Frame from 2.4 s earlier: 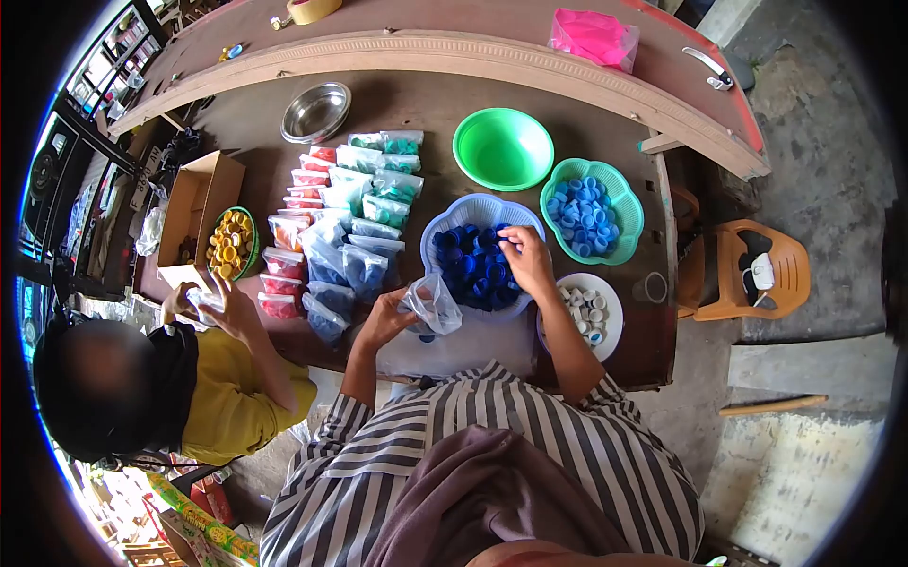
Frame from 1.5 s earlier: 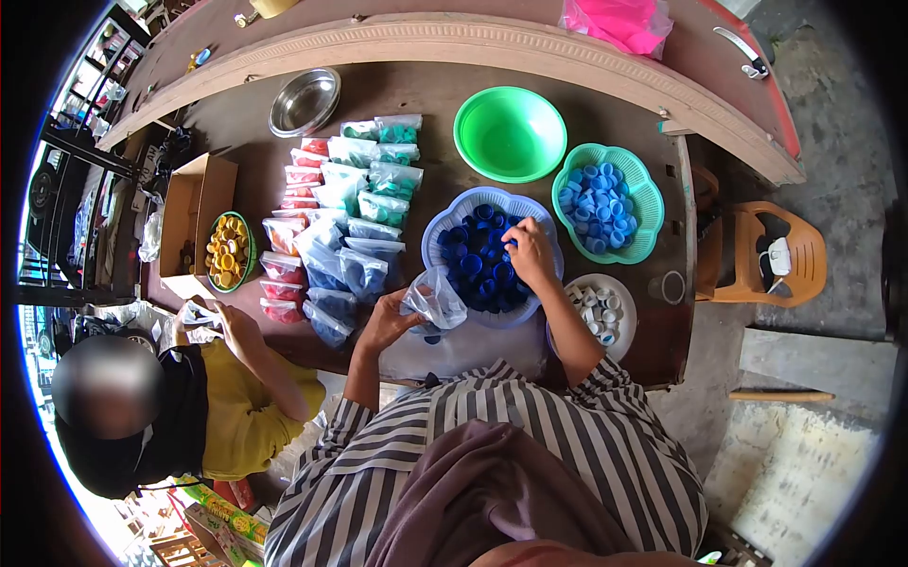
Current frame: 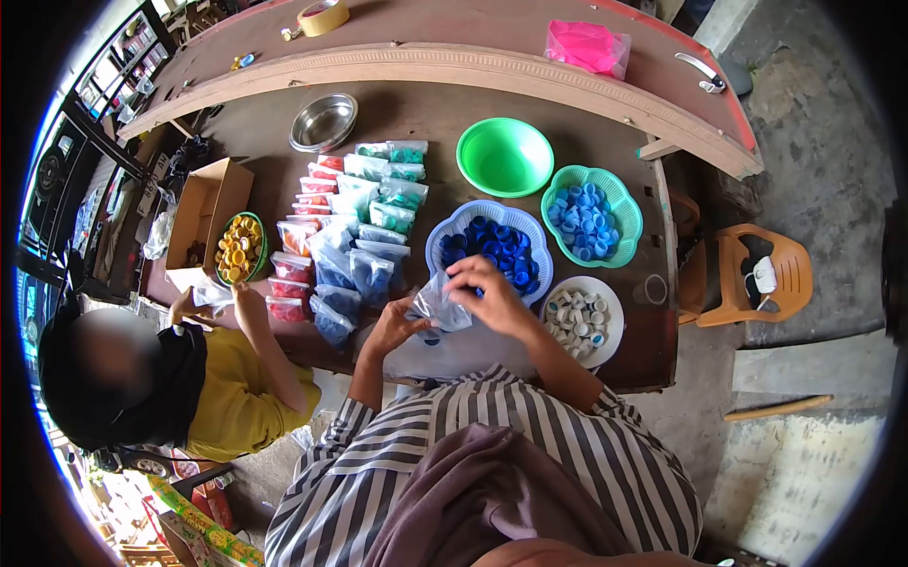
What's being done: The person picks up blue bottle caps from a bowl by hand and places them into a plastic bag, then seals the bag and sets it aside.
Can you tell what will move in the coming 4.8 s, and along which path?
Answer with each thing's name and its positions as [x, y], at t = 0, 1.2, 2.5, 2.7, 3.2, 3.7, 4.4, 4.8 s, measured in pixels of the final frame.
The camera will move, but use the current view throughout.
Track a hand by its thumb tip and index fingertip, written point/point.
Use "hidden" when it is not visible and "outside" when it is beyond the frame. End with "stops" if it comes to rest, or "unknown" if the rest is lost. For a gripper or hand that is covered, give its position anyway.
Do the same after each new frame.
left hand: [434, 325]/[432, 310] [442, 314]/[439, 290] [435, 311]/[432, 290] [439, 319]/[436, 294] [436, 325]/[432, 302] [436, 325]/[432, 302] [434, 334]/[432, 312] [427, 310]/[427, 294]
right hand: [454, 299]/[450, 291] [456, 302]/[453, 291] [487, 261]/[481, 253] [455, 307]/[450, 302] [499, 280]/[501, 273] [512, 271]/[508, 270] [463, 314]/[458, 307] [541, 267]/[540, 265]

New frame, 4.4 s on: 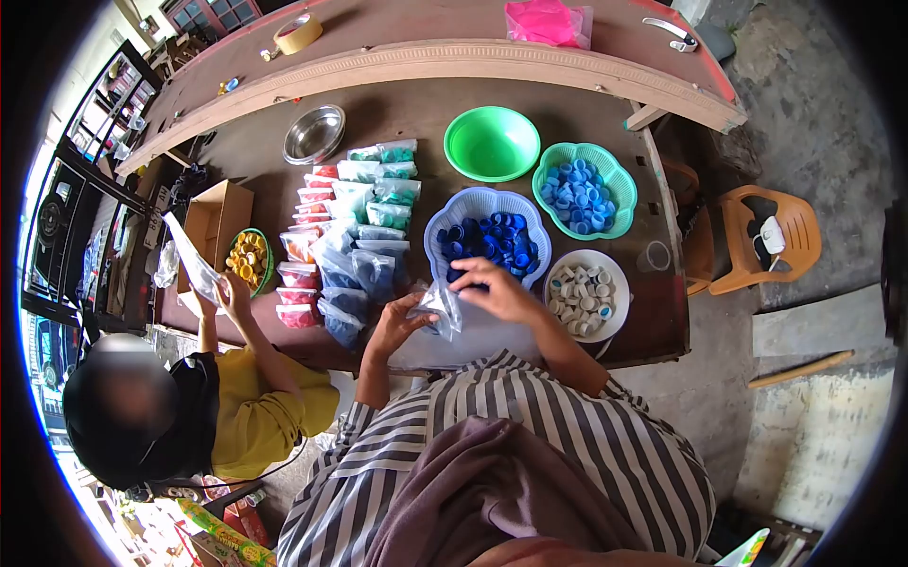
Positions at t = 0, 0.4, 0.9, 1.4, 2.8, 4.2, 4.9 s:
clear plastic bag: [440, 309] [431, 293] [437, 284] [438, 288] [440, 296] [440, 290] [437, 274]
left hand: [437, 320]/[434, 299] [428, 297]/[427, 283] [436, 287]/[435, 273] [436, 293]/[435, 281] [431, 293]/[429, 277] [422, 282]/[428, 285] [425, 258]/[425, 254]
right hand: [462, 297]/[457, 291] [538, 245]/[537, 243] [525, 237]/[522, 237] [533, 240]/[533, 237] [533, 253]/[532, 255] [522, 246]/[523, 238] [503, 243]/[503, 245]

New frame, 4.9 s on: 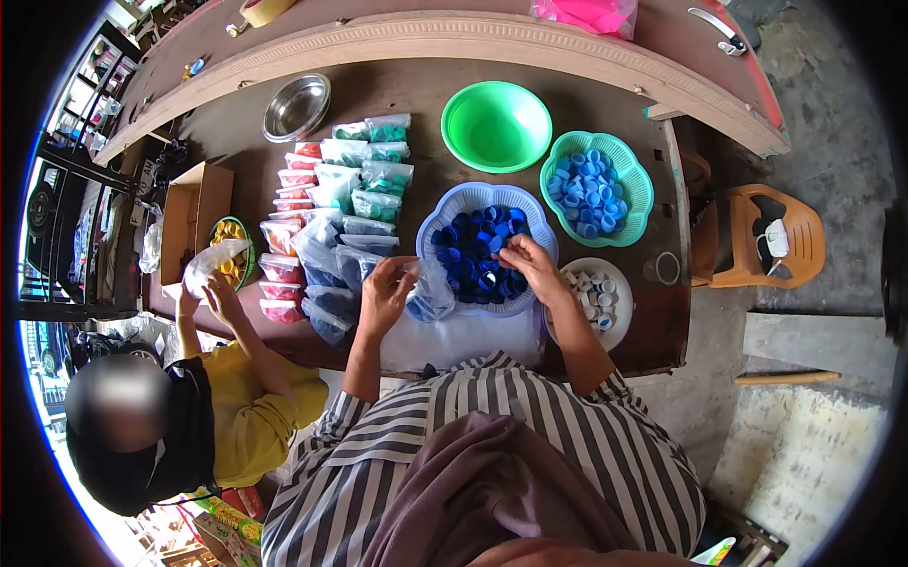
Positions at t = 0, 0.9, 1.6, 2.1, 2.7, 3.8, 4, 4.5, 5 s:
clear plastic bag: [428, 289] [425, 329] [423, 303] [441, 291] [424, 297] [437, 361] [470, 352] [511, 322] [494, 303]
left hand: [415, 271]/[415, 265] [403, 333]/[422, 324] [405, 310]/[414, 282] [424, 298]/[437, 259] [402, 310]/[412, 269] [449, 377]/[410, 290] [481, 387]/[473, 301] [493, 378]/[494, 344] [482, 358]/[480, 334]
right hand: [503, 251]/[504, 251] [482, 283]/[482, 276] [507, 248]/[509, 227] [451, 296]/[457, 271] [474, 272]/[474, 266] [462, 374]/[460, 365] [478, 393]/[486, 381] [612, 307]/[629, 269] [618, 237]/[623, 205]

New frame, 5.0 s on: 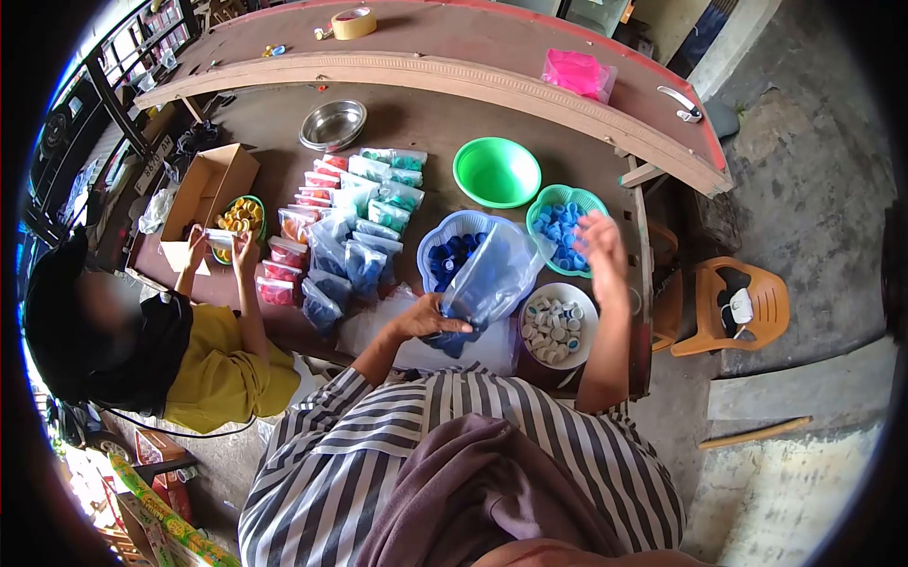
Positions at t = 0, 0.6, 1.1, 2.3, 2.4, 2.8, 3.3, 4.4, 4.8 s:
clear plastic bag: [485, 286] [476, 278] [476, 283] [473, 282] [475, 283] [476, 279] [475, 279] [477, 259] [473, 265]
left hand: [470, 332]/[468, 316] [453, 319]/[462, 305] [453, 313]/[449, 311] [457, 320]/[444, 302] [454, 320]/[440, 303] [453, 319]/[440, 308] [450, 316]/[450, 309] [467, 280]/[467, 258] [466, 294]/[487, 273]
right hand: [587, 230]/[591, 214] [491, 325]/[480, 311] [486, 318]/[494, 312] [472, 298]/[474, 287] [500, 276]/[503, 259] [474, 339]/[468, 316] [485, 313]/[489, 300] [491, 272]/[500, 267] [494, 269]/[500, 268]

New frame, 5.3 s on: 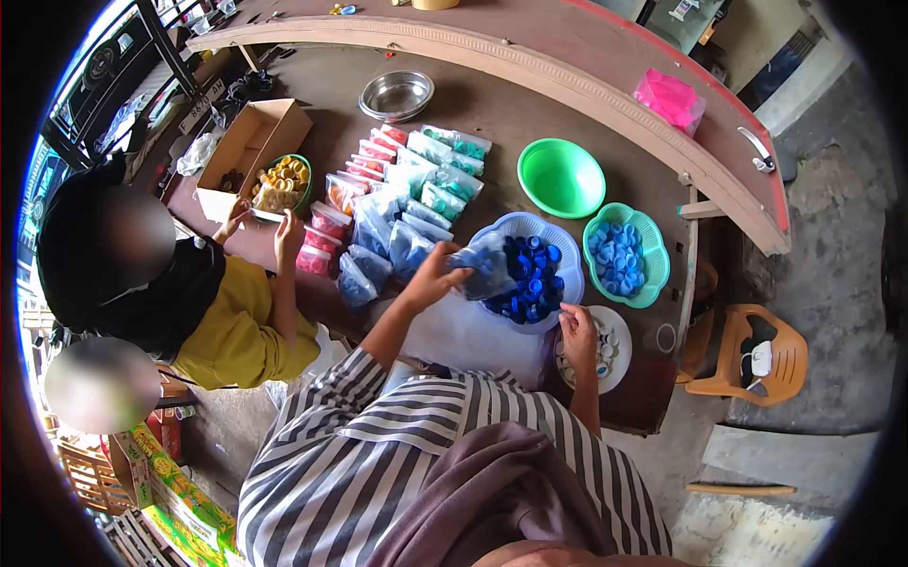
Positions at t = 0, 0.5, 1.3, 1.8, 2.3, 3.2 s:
clear plastic bag: [482, 268] [375, 313] [341, 296] [345, 283] [349, 267] [349, 282]
left hand: [468, 273]/[461, 254] [366, 311]/[358, 293] [327, 277]/[317, 265] [376, 278]/[319, 275] [388, 256]/[331, 255] [416, 307]/[399, 281]
right hand: [562, 316]/[564, 305] [542, 334]/[542, 322] [548, 338]/[549, 326] [551, 333]/[552, 324] [555, 329]/[555, 321] [516, 362]/[516, 352]

